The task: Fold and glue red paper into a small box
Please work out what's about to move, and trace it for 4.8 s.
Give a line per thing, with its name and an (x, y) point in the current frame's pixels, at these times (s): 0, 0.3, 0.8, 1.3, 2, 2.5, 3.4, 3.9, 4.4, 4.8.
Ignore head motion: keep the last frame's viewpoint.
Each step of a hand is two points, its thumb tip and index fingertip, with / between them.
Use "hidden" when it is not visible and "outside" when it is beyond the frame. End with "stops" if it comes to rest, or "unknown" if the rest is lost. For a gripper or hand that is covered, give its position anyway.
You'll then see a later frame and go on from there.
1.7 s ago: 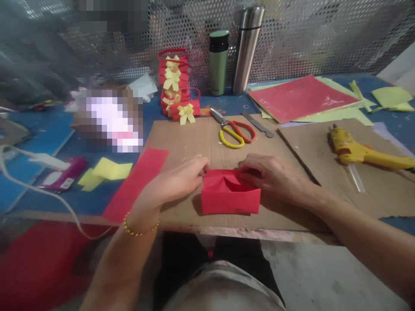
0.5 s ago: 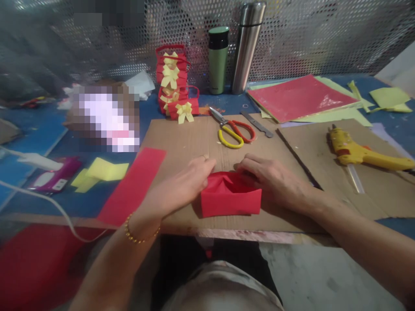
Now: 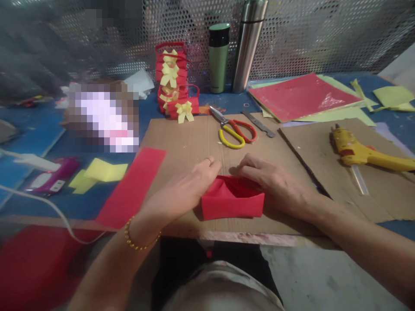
folded red paper box: (232, 199) (233, 199) (233, 200) (233, 200) (233, 201) (231, 199) (226, 180) (226, 184) (230, 188) (232, 190)
left hand: (212, 181)/(215, 185) (214, 180)/(219, 187) (217, 183)/(217, 192) (217, 183)/(217, 191) (230, 177)/(213, 184) (230, 179)/(218, 180) (230, 159)/(235, 157) (224, 165)/(227, 167) (227, 168)/(227, 170) (233, 165)/(221, 174)

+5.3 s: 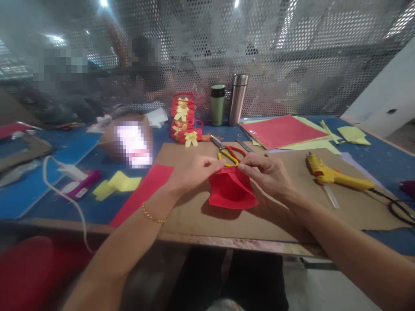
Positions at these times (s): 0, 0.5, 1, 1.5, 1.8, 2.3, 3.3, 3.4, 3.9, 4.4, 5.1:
folded red paper box: (231, 187) (235, 184) (234, 185) (239, 192) (239, 191) (239, 193) (235, 196) stops
left hand: (228, 162)/(219, 178) (226, 168)/(223, 181) (226, 168)/(216, 181) (226, 161)/(223, 176) (227, 172)/(218, 181) (227, 174)/(225, 181) (233, 173)/(226, 187) (232, 170)/(225, 186) (232, 168)/(225, 184) (234, 174)/(229, 185) (233, 179)/(233, 187)
right hand: (237, 166)/(239, 175) (238, 165)/(243, 176) (245, 152)/(240, 169) (232, 172)/(240, 181) (235, 171)/(239, 179) (234, 173)/(240, 181) (234, 172)/(242, 181) (235, 172)/(239, 180) (236, 185)/(234, 185) (236, 186)/(241, 190) (236, 188)/(240, 190)

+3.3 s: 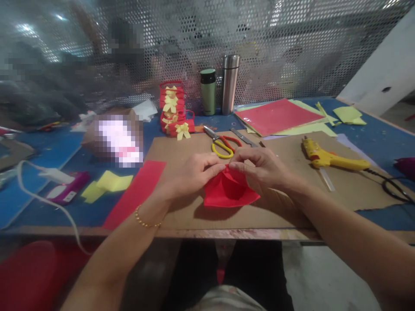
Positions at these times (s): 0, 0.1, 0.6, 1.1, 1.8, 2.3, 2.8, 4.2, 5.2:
folded red paper box: (228, 188) (227, 187) (227, 186) (226, 187) (226, 186) (224, 187) (218, 182) stops
left hand: (226, 165)/(219, 180) (224, 162)/(218, 179) (224, 160)/(218, 177) (226, 166)/(222, 178) (226, 171)/(226, 179) (223, 176)/(221, 183) (215, 170)/(216, 177) (211, 165)/(214, 170) (210, 165)/(212, 169)
right hand: (226, 164)/(235, 173) (227, 164)/(232, 172) (229, 177)/(228, 178) (230, 178)/(235, 182) (229, 180)/(234, 182) (226, 181)/(229, 184) (246, 165)/(246, 175) (244, 181)/(253, 187) (247, 182)/(248, 188)

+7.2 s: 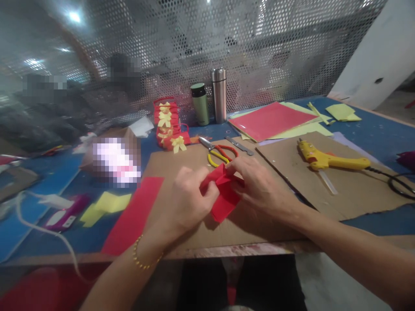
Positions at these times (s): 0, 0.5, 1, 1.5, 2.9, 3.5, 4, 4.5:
folded red paper box: (221, 193) (217, 198) (218, 216) (224, 213) (229, 209) stops
left hand: (207, 183)/(202, 194) (208, 185)/(206, 194) (218, 202)/(212, 209) (216, 194)/(217, 205) (219, 196)/(216, 206) (222, 198)/(219, 205) (223, 209)/(230, 183) (213, 203)/(234, 186)
right hand: (233, 181)/(231, 183) (224, 183)/(223, 172) (222, 194)/(233, 206) (221, 191)/(225, 199) (224, 184)/(227, 192) (224, 190)/(230, 195) (227, 194)/(228, 200) (224, 194)/(228, 201)

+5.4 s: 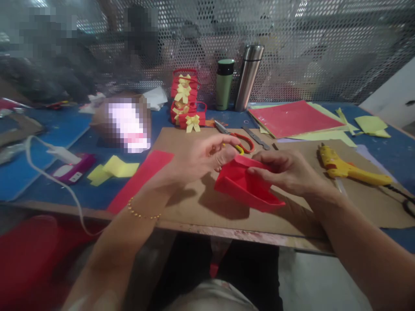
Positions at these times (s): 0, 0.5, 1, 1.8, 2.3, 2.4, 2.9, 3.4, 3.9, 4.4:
folded red paper box: (247, 184) (260, 157) (252, 170) (250, 177) (247, 179) (247, 179) (248, 176) (248, 172) (244, 173) (235, 145)
left hand: (242, 155)/(242, 152) (235, 167)/(237, 142) (228, 154)/(227, 162) (221, 166)/(217, 173) (210, 173)/(211, 179) (209, 171)/(211, 177) (223, 184)/(241, 166) (235, 184)/(241, 171) (243, 176)/(242, 169) (232, 151)/(227, 147)
right hand: (244, 171)/(252, 179) (274, 150)/(271, 158) (267, 161)/(263, 170) (264, 166)/(259, 172) (260, 166)/(257, 174) (261, 165)/(257, 173) (262, 164)/(258, 171) (258, 162)/(254, 168) (247, 163)/(248, 172) (269, 138)/(255, 160)

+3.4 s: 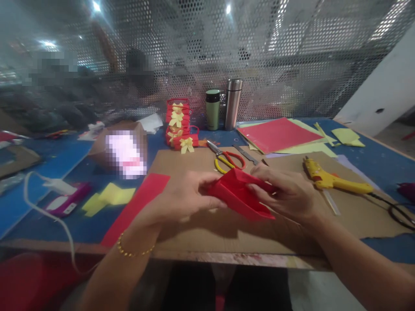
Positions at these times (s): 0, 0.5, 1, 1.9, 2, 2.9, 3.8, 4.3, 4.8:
folded red paper box: (240, 194) (238, 193) (226, 167) (230, 170) (230, 171) (230, 175) (229, 178) stops
left hand: (229, 206)/(234, 192) (236, 197)/(236, 189) (224, 173)/(220, 168) (227, 176)/(224, 168) (227, 177)/(224, 168) (227, 182)/(226, 172) (229, 183)/(228, 173) stops
right hand: (248, 183)/(245, 189) (239, 184)/(241, 192) (253, 162)/(246, 180) (244, 171)/(239, 183) (246, 169)/(239, 181) (244, 172)/(241, 175) (242, 176)/(241, 183) stops

